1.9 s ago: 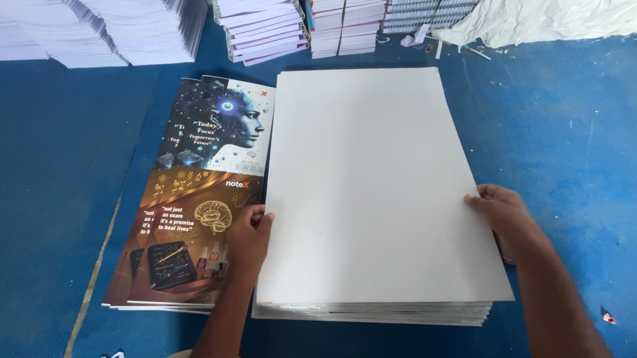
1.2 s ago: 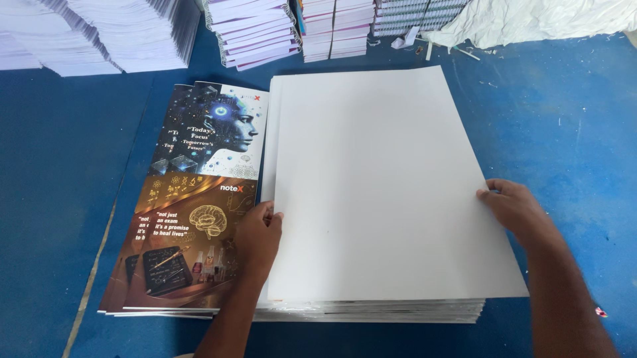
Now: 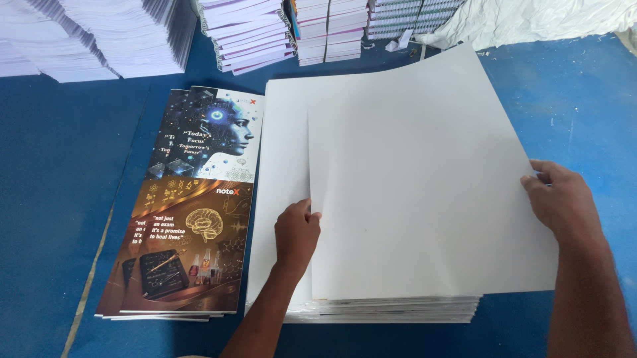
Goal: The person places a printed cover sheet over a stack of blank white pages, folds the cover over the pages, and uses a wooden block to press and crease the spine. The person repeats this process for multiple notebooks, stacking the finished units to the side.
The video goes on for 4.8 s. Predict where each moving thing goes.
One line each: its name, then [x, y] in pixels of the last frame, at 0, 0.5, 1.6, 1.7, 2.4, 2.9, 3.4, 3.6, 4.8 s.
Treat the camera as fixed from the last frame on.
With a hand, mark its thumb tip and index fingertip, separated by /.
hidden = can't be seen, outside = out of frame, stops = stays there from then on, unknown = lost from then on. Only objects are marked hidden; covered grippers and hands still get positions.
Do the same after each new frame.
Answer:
printed cover sheet with white pages: [418, 184] [434, 181] [415, 184] [414, 184] [415, 178] [405, 174] [391, 173] [385, 173] [382, 176]
left hand: [318, 215]/[309, 201] [330, 213]/[321, 200] [335, 206]/[338, 204] [338, 206]/[341, 208] [356, 196]/[351, 201] [348, 168]/[349, 187] [353, 164]/[349, 182] [352, 167]/[349, 180] [339, 178]/[317, 170]
right hand: [528, 179]/[540, 163] [547, 172]/[557, 154] [471, 160]/[489, 138] [460, 162]/[477, 139] [403, 163]/[398, 156] [384, 178]/[376, 168] [371, 191]/[360, 183] [369, 198]/[359, 189] [392, 166]/[405, 137]

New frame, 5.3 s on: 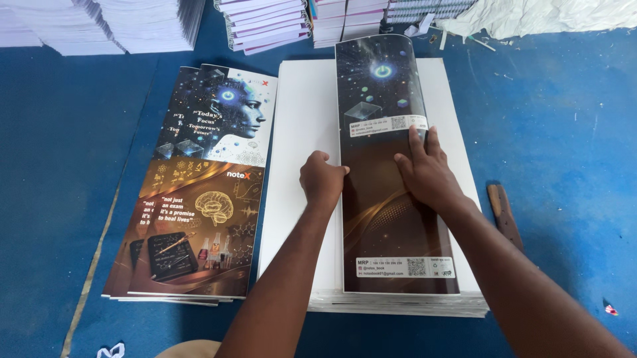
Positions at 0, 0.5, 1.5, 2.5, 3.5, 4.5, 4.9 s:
left hand: [346, 168]/[324, 157] [339, 170]/[323, 158] [336, 164]/[337, 151] [379, 193]/[374, 159] [383, 208]/[379, 144] unknown
right hand: [397, 156]/[414, 126] [393, 157]/[410, 127] [390, 159]/[407, 131] [389, 166]/[405, 142] [389, 166]/[405, 140] [447, 170]/[447, 167] [481, 185]/[484, 181]

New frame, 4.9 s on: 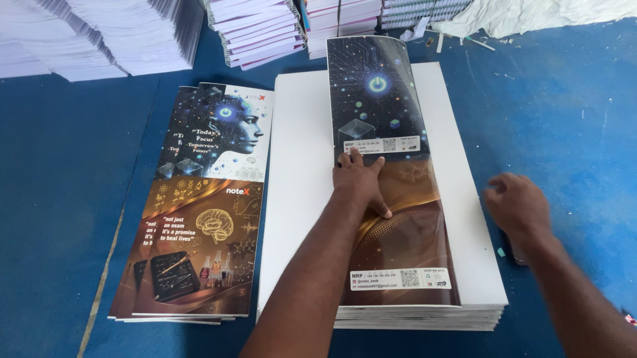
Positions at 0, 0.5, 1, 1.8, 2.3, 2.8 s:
brown wooden block: [516, 244] [511, 227] [484, 177] [427, 188] [425, 167] [421, 148]
right hand: [487, 192]/[491, 188] [499, 222]/[519, 221] [480, 182]/[482, 171] [429, 196]/[419, 178] [432, 173]/[421, 157] [432, 158]/[421, 142]

